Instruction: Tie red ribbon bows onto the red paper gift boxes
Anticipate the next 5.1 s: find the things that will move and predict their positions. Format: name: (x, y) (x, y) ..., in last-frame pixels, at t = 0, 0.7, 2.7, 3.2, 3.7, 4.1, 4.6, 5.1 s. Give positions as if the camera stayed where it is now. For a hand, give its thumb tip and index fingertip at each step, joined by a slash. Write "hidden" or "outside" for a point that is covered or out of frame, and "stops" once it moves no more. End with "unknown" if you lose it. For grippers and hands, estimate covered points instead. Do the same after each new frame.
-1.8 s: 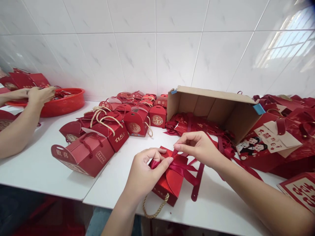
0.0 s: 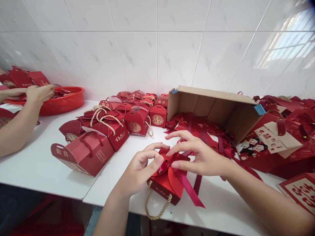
red gift box with red cord handle: (84, 154) (84, 154) (84, 154) (85, 150) (137, 150) (150, 152) (144, 155) (144, 155)
red satin ribbon: hidden hidden hidden hidden (188, 134) (184, 108) (158, 156) (162, 148)
left hand: (163, 156)/(160, 174) (159, 156)/(160, 168) (107, 131)/(77, 125) (102, 142)/(45, 135) (140, 158)/(104, 121) (141, 140)/(137, 130) (144, 151)/(141, 138) (152, 151)/(149, 138)
right hand: (174, 166)/(169, 159) (170, 167)/(171, 167) (224, 91)/(208, 90) (193, 133)/(180, 131) (182, 132)/(184, 130) (182, 104)/(181, 110) (157, 160)/(162, 160) (164, 148)/(175, 155)

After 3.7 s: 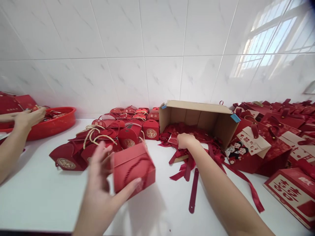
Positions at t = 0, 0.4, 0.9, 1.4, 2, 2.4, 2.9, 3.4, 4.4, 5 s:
red gift box with red cord handle: (132, 170) (145, 171) (138, 174) (138, 174) (139, 169) (139, 168) (139, 169) (139, 168) (150, 172) (155, 176)
red satin ribbon: (181, 146) (172, 126) (150, 174) (154, 165) (165, 148) (165, 148) (166, 154) (166, 157) hidden (170, 170)
left hand: (135, 177)/(100, 146) (136, 160)/(131, 150) (138, 172)/(135, 158) (146, 169)/(142, 157) (161, 164)/(154, 147) (160, 164)/(154, 145) (161, 164)/(155, 147) (162, 165)/(155, 148) (137, 159)/(135, 154) (138, 161)/(129, 152)
right hand: (175, 144)/(177, 142) (169, 123)/(169, 127) (150, 178)/(155, 178) (156, 166)/(167, 170) (167, 148)/(175, 155) (166, 148)/(173, 155) (163, 153)/(170, 160) (162, 156)/(169, 163) unknown

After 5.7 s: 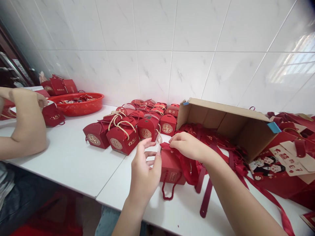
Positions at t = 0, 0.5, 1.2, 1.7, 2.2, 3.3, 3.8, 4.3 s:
red satin ribbon: (185, 164) (185, 164) (184, 166) (163, 149) (172, 149) stops
left hand: (159, 151)/(152, 141) (160, 152)/(152, 140) (162, 151)/(162, 143) (138, 149)/(133, 132) (156, 146)/(157, 144) (154, 146)/(152, 154) (155, 146)/(155, 151) (160, 149)/(156, 159)
right hand: (172, 146)/(178, 151) (171, 144)/(176, 152) (171, 147)/(175, 153) (177, 143)/(174, 147) (189, 158)/(194, 158) (190, 161)/(189, 149) (187, 147)/(192, 150) (183, 149)/(195, 149)

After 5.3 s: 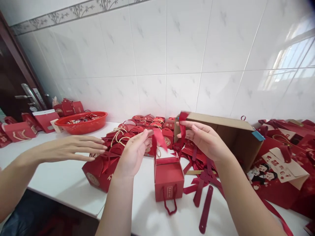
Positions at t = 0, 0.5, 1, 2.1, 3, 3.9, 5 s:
red gift box with red cord handle: (169, 180) (169, 180) (169, 180) (169, 180) (169, 180) (169, 180) (165, 192)
red satin ribbon: (168, 159) (169, 158) (167, 158) (166, 138) (162, 142) (164, 145) (168, 168)
right hand: (191, 127)/(180, 123) (188, 130)/(182, 115) (185, 135)/(182, 119) (172, 142)/(168, 127) (179, 145)/(164, 146) (197, 135)/(196, 139) (186, 159)/(184, 165)

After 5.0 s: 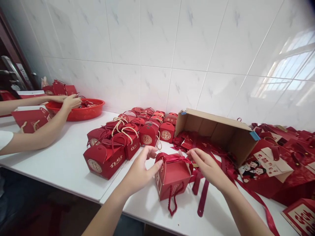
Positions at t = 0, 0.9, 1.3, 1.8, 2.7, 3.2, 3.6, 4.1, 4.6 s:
red gift box with red cord handle: (173, 178) (171, 179) (171, 178) (171, 178) (172, 181) (172, 179) (172, 179) (172, 180) (177, 187)
red satin ribbon: (173, 158) (171, 159) (171, 159) (172, 160) (170, 162) (173, 160) (170, 162) (171, 167) (175, 169)
left hand: (160, 159)/(157, 153) (163, 158)/(158, 169) (162, 160)/(160, 168) (163, 159)/(162, 167) (166, 174)/(170, 154) (162, 161)/(155, 172) (149, 165)/(142, 174) (135, 172)/(130, 178) (165, 169)/(170, 162)
right hand: (191, 151)/(187, 157) (185, 153)/(184, 161) (185, 154)/(185, 160) (186, 157)/(189, 162) (179, 171)/(174, 170) (189, 158)/(182, 153) (192, 161)/(189, 156) (201, 168)/(199, 164) (192, 169)/(188, 175)

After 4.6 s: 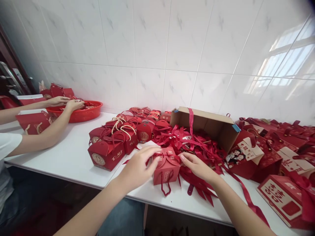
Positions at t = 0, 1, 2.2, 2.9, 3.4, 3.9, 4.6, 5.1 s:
red gift box with red cord handle: (166, 168) (164, 173) (164, 174) (167, 179) (168, 178) (166, 179) stops
left hand: (158, 156)/(162, 151) (170, 159)/(168, 150) (155, 158)/(150, 162) (167, 144)/(170, 146) (169, 157)/(166, 158) (164, 159)/(162, 162) (165, 157)/(164, 159) (165, 164)/(166, 161)
right hand: (180, 156)/(178, 162) (171, 154)/(169, 153) (173, 151)/(175, 156) (167, 160)/(165, 162) (168, 156)/(172, 155) (169, 157)/(165, 155) (168, 160)/(167, 166) (168, 160)/(164, 165)

